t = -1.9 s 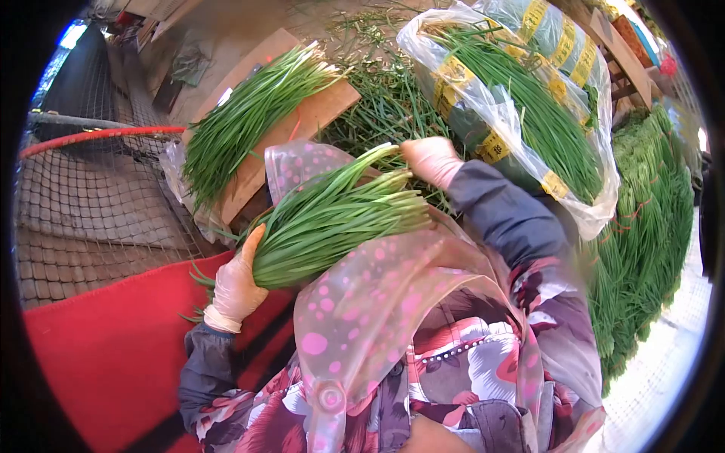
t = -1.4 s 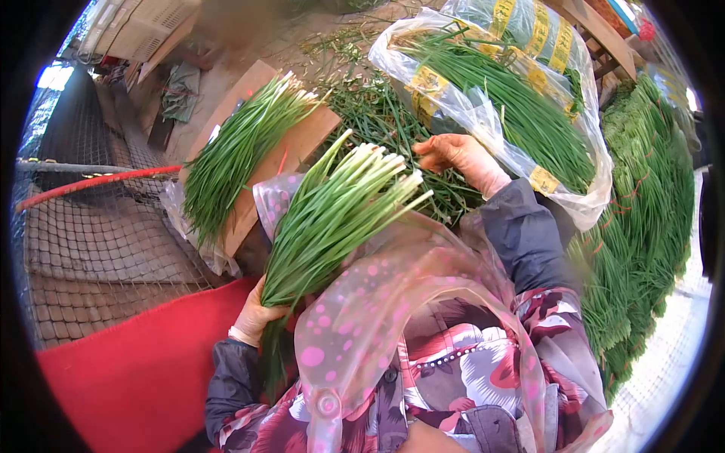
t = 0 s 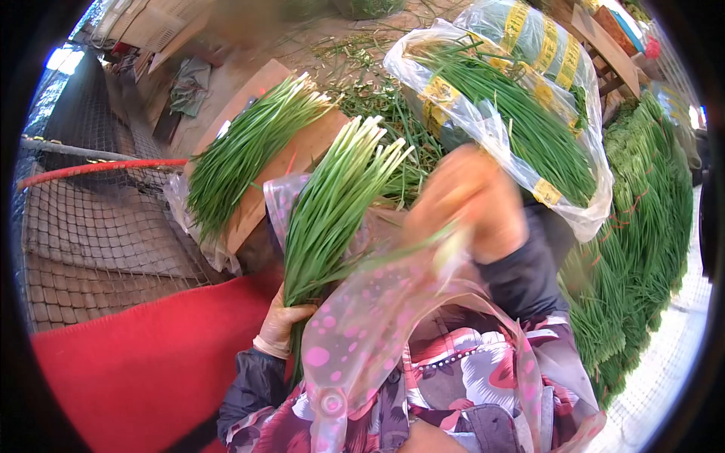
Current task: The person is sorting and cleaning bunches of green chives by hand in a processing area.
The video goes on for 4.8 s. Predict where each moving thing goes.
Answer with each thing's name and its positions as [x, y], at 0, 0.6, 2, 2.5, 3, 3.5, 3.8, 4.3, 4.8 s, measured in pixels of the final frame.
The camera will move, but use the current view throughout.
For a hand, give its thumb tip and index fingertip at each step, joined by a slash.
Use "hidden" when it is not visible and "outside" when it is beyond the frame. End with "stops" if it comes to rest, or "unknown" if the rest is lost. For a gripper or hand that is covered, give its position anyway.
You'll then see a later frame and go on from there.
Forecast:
bunch of trimmed green chives: [331, 215] [338, 217] [293, 219] [308, 221] [312, 217] [312, 221] [315, 211] [319, 212] [328, 219]
left hand: [316, 309]/[314, 272] [313, 308]/[308, 266] [278, 304]/[291, 313] [296, 317]/[304, 289] [302, 315]/[307, 286] [294, 310]/[301, 299] [295, 309]/[305, 294] stops
right hand: [520, 176]/[491, 173] [389, 158]/[389, 147] [444, 231]/[451, 224] [380, 176]/[375, 159] [363, 186]/[365, 185] [400, 153]/[398, 150] [385, 154]/[377, 145] [374, 167]/[362, 164] [385, 152]/[385, 155]

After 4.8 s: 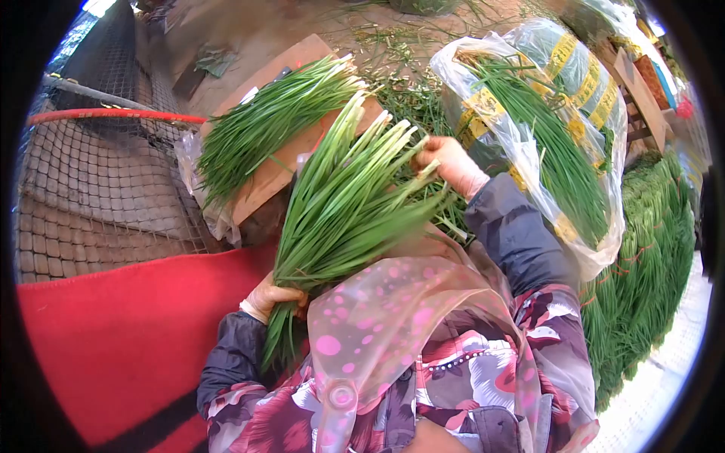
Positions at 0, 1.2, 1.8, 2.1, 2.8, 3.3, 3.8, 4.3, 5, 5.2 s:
bunch of trimmed green chives: [346, 210] [315, 199] [327, 198] [328, 203] [339, 224] [329, 224] [322, 224] [321, 222] [328, 223] [337, 223]
left hand: [300, 294]/[307, 276] [290, 291]/[290, 273] [300, 287]/[301, 268] [296, 290]/[300, 269] [289, 293]/[287, 259] [274, 311]/[283, 283] [292, 316]/[305, 289] [288, 316]/[301, 292] [290, 316]/[298, 295] [296, 314]/[303, 291]
right hand: [416, 152]/[415, 155] [383, 151]/[390, 163] [385, 180]/[389, 164] [398, 203]/[401, 180] [387, 222]/[380, 215] [490, 179]/[491, 178] [379, 221]/[367, 205] [478, 146]/[474, 147] [417, 124]/[415, 123] [365, 157]/[366, 150]

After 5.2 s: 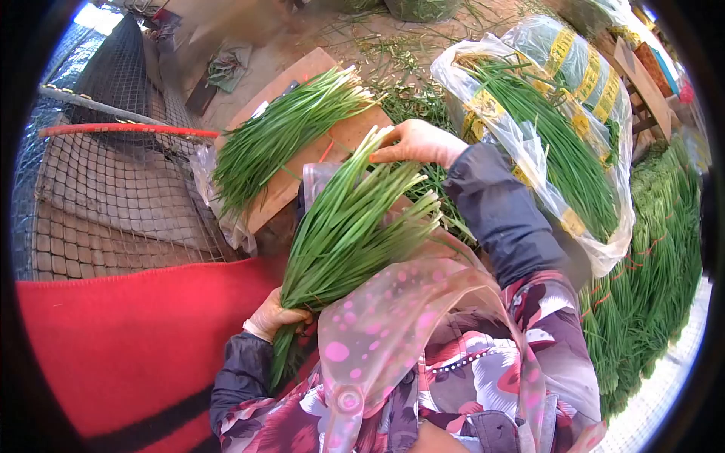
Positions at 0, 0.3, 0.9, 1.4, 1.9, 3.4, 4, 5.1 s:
bunch of trimmed green chives: [348, 226] [351, 234] [355, 209] [346, 220] [327, 246] [250, 138] [271, 127] [267, 134]
left hand: [310, 316]/[316, 294] [312, 313]/[317, 285] [298, 276]/[281, 229] [302, 274]/[289, 255] [265, 250]/[275, 229] [255, 132]/[259, 125] [277, 139]/[261, 107] [304, 133]/[302, 102]
right hand: [373, 163]/[374, 156] [379, 169]/[375, 166] [430, 120]/[429, 120] [549, 159]/[548, 154] [360, 190]/[349, 117] [304, 120]/[276, 88] [320, 118]/[289, 88] [282, 34]/[287, 43]

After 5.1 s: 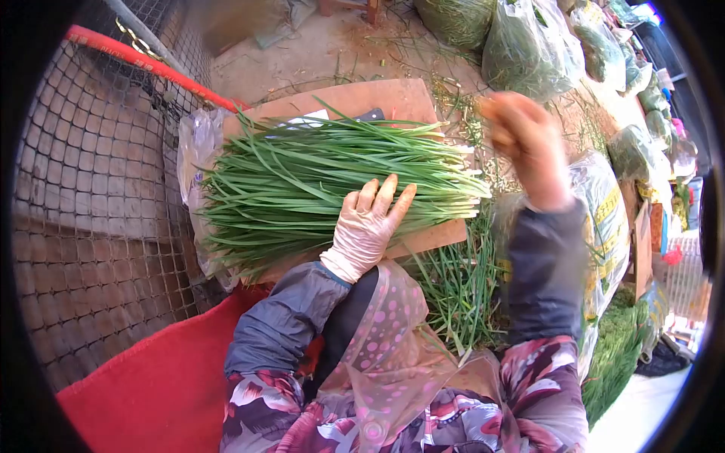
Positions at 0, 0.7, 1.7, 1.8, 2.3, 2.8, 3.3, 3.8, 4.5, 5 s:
left hand: [386, 220]/[413, 187] [379, 233]/[389, 184] [382, 234]/[392, 188] [382, 234]/[391, 187] [384, 223]/[393, 168] [372, 225]/[338, 169] [318, 190]/[311, 169] [321, 203]/[314, 198] [340, 186]/[322, 183] [489, 215]/[488, 148]
right hand: [495, 111]/[476, 116] [431, 202]/[408, 194] [562, 139]/[554, 128] [553, 170]/[550, 152] [450, 158]/[447, 153] [415, 224]/[404, 150] [425, 201]/[404, 144] [407, 206]/[404, 145] [404, 201]/[405, 144] [401, 200]/[407, 146]

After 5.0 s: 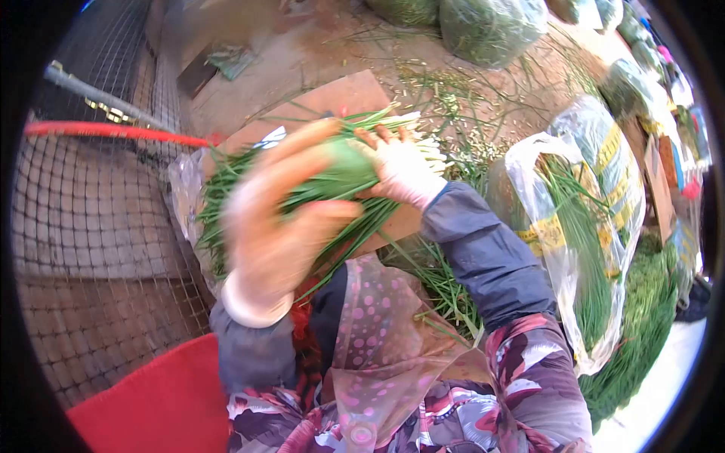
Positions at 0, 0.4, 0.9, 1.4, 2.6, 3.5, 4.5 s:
large bundle of trimmed green chives: [331, 176] [357, 176] [348, 182] [332, 178] [313, 165] [342, 205] [319, 215]
red twist tie: hidden hidden hidden [362, 238] [382, 171] hidden hidden
left hand: [366, 195]/[350, 127] [358, 177]/[339, 138] [347, 201]/[336, 144] [338, 187]/[332, 139] [330, 197]/[331, 145] [361, 171]/[364, 161] [569, 228]/[572, 214]
right hand: [354, 196]/[344, 144] [363, 203]/[355, 150] [424, 265]/[428, 255] [442, 249]/[439, 238] [369, 188]/[372, 190] [372, 223]/[370, 216] [581, 202]/[583, 174]

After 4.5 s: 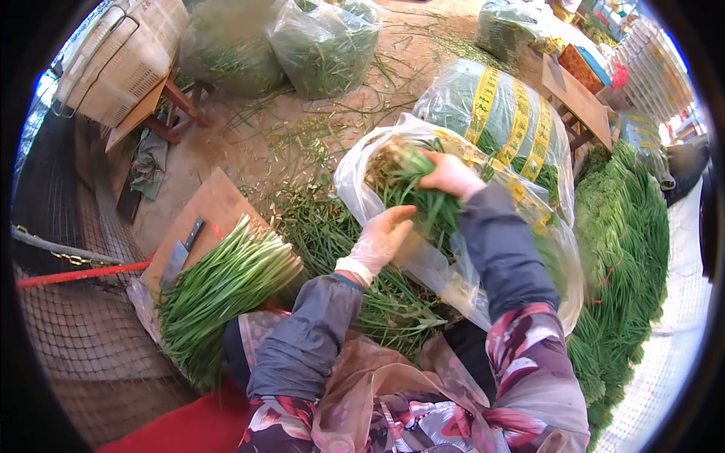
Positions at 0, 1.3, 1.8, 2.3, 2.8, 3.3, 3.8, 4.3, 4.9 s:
bunch of untrimmed green chives: [428, 193] [586, 256] [578, 302] [341, 361] outside [199, 359] [192, 328] [152, 229] [192, 279]
left hand: [407, 222]/[410, 205] [436, 224]/[445, 203] [427, 400]/[465, 355] [241, 304]/[262, 243] unknown
right hand: [427, 185]/[426, 153] [690, 215]/[702, 178] unknown

